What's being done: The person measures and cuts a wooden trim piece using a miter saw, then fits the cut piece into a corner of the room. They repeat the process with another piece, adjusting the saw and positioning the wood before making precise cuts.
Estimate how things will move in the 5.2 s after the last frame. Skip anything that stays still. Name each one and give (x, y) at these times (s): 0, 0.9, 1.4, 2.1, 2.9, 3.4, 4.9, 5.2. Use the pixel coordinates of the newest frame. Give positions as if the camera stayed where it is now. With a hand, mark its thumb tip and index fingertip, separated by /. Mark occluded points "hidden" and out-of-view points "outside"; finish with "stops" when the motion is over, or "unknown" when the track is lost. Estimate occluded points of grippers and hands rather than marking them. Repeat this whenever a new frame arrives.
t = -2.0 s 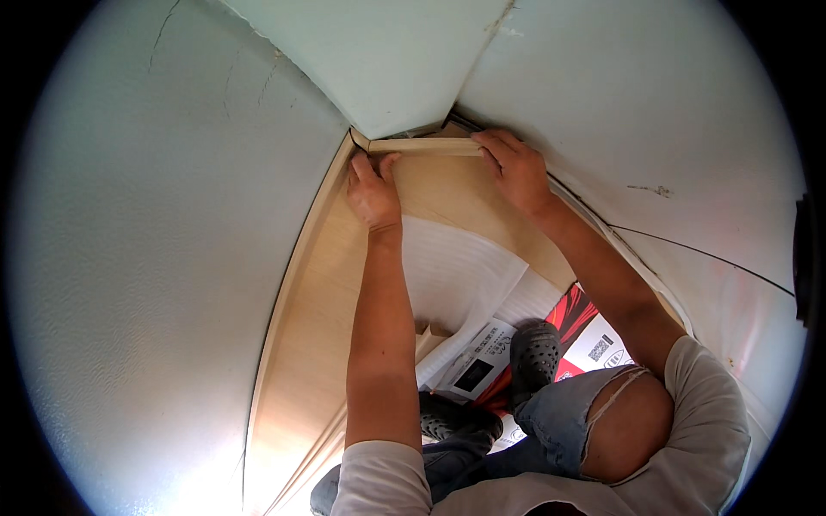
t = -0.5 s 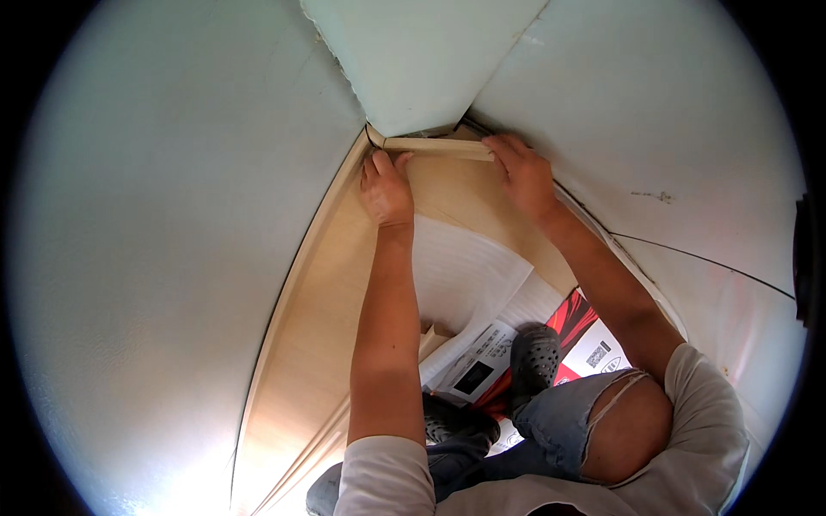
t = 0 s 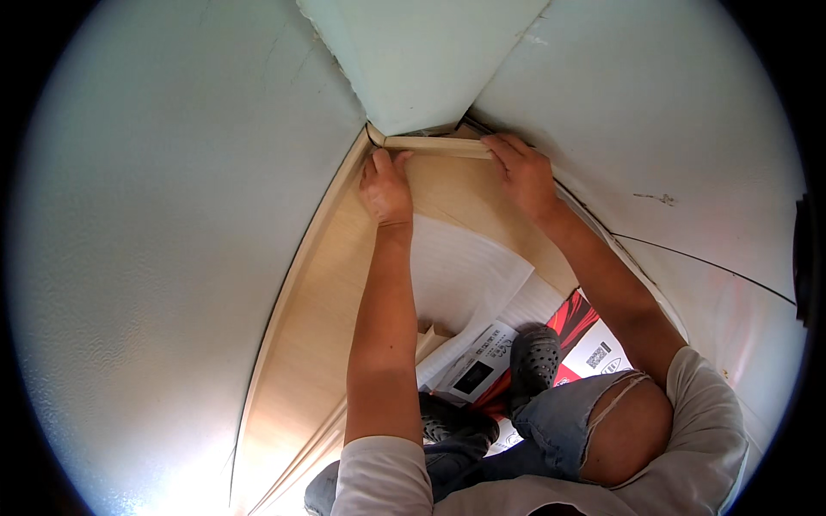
right hand: (497, 154)/(488, 138) (466, 152)/(455, 134) (419, 158)/(384, 137) (423, 159)/(392, 139) (506, 159)/(502, 142) (496, 160)/(491, 146) (496, 156)/(489, 142) (499, 145)/(488, 140)

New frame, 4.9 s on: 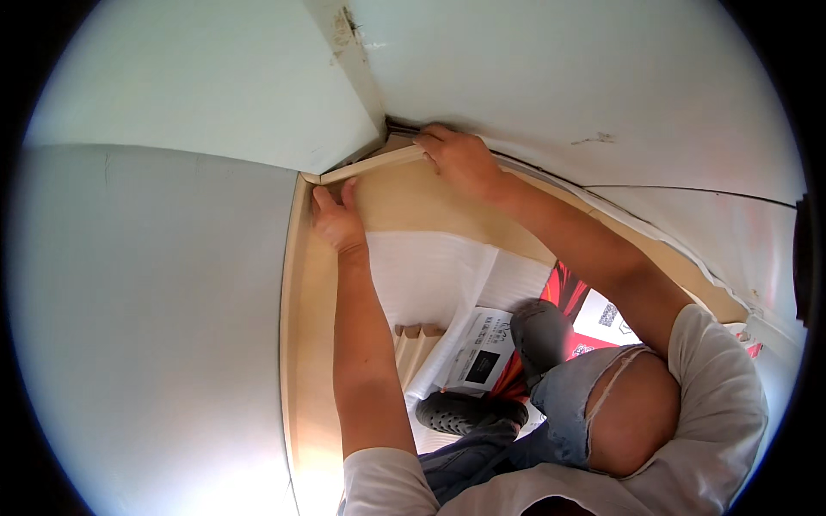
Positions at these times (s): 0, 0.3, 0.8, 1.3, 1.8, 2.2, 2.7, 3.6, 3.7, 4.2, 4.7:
short wooden trim piece: (390, 159) (392, 158) (389, 159) (390, 160) (391, 159) (391, 160) (389, 159) (402, 154) (400, 156) (367, 337) outside
left hand: (353, 178)/(332, 196) (354, 178)/(335, 198) (353, 178)/(333, 199) (353, 177)/(333, 198) (354, 177)/(334, 197) (354, 178)/(332, 198) (353, 179)/(332, 198) (379, 167)/(371, 154) (378, 167)/(371, 155) (352, 371)/(348, 355) outside
right hand: (435, 152)/(424, 140) (425, 144)/(415, 141) (402, 153)/(404, 147) (402, 154)/(406, 148) (404, 155)/(409, 149) (405, 155)/(409, 149) (404, 159)/(409, 152) (482, 235)/(476, 230) (478, 236)/(472, 231) (513, 290)/(511, 283) (655, 429)/(646, 414)

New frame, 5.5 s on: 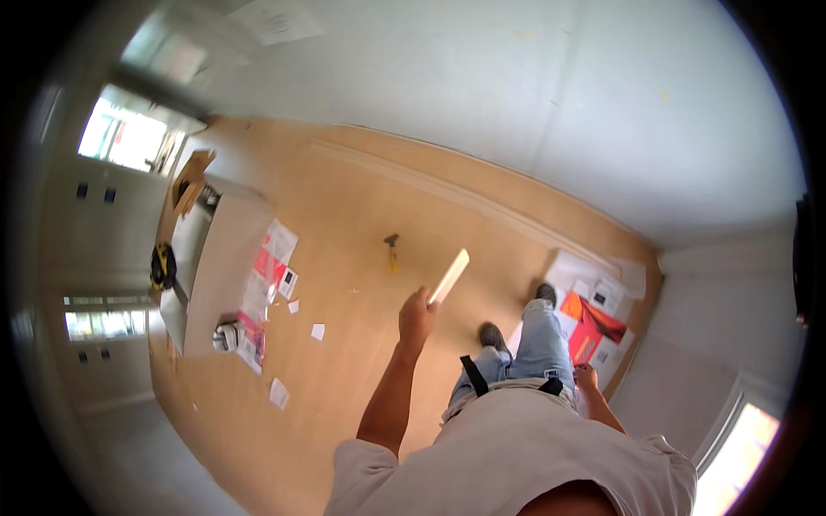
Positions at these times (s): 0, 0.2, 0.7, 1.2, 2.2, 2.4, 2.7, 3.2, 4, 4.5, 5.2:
short wooden trim piece: (447, 280) (420, 294) (327, 273) (267, 201) (175, 143) (176, 145) (173, 147) (159, 161) (145, 168) (143, 169) (143, 162)
left hand: (437, 302)/(429, 298) (413, 315)/(405, 314) (331, 287)/(327, 291) (266, 214)/(264, 217) (174, 149)/(173, 152) (175, 150)/(174, 152) (171, 153)/(170, 155) (157, 164)/(157, 166) (144, 173)/(143, 174) (142, 170)/(142, 172) (141, 166)/(141, 166)
right hand: (578, 367)/(575, 366) (596, 317)/(595, 315) (465, 170)/(467, 176) (415, 146)/(413, 149) (239, 97)/(242, 100) (251, 105)/(255, 106) (251, 110)/(253, 110) (198, 115)/(200, 115) (192, 137)/(193, 138) (165, 131)/(167, 133) (176, 143)/(177, 142)

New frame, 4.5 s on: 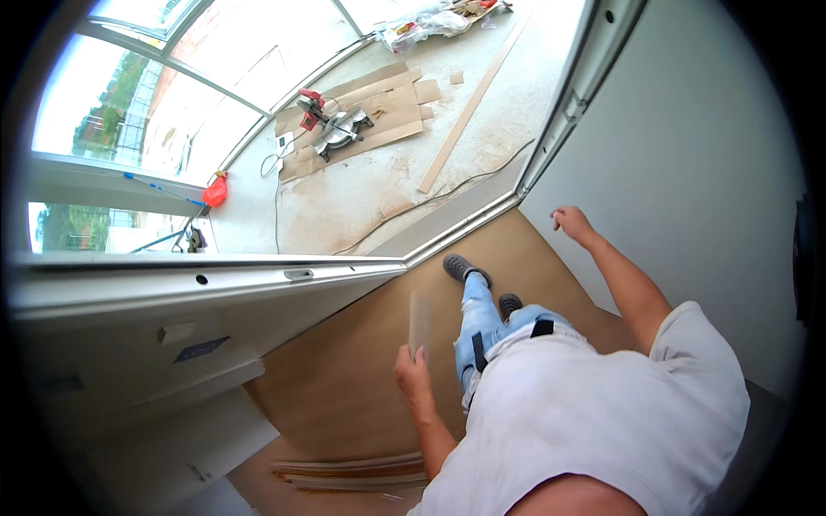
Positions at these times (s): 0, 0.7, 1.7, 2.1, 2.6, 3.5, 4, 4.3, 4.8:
short wooden trim piece: (417, 326) (356, 172) (289, 148) (327, 144) (335, 137) stops
left hand: (422, 347)/(413, 347) (351, 201)/(344, 191) (275, 159)/(275, 155) (319, 152)/(317, 148) (327, 146)/(323, 142) stops
right hand: (557, 219)/(553, 222) (527, 243)/(531, 245) (384, 157)/(387, 163) (376, 151)/(380, 153) (376, 151)/(381, 144) (345, 155)/(350, 164) stops

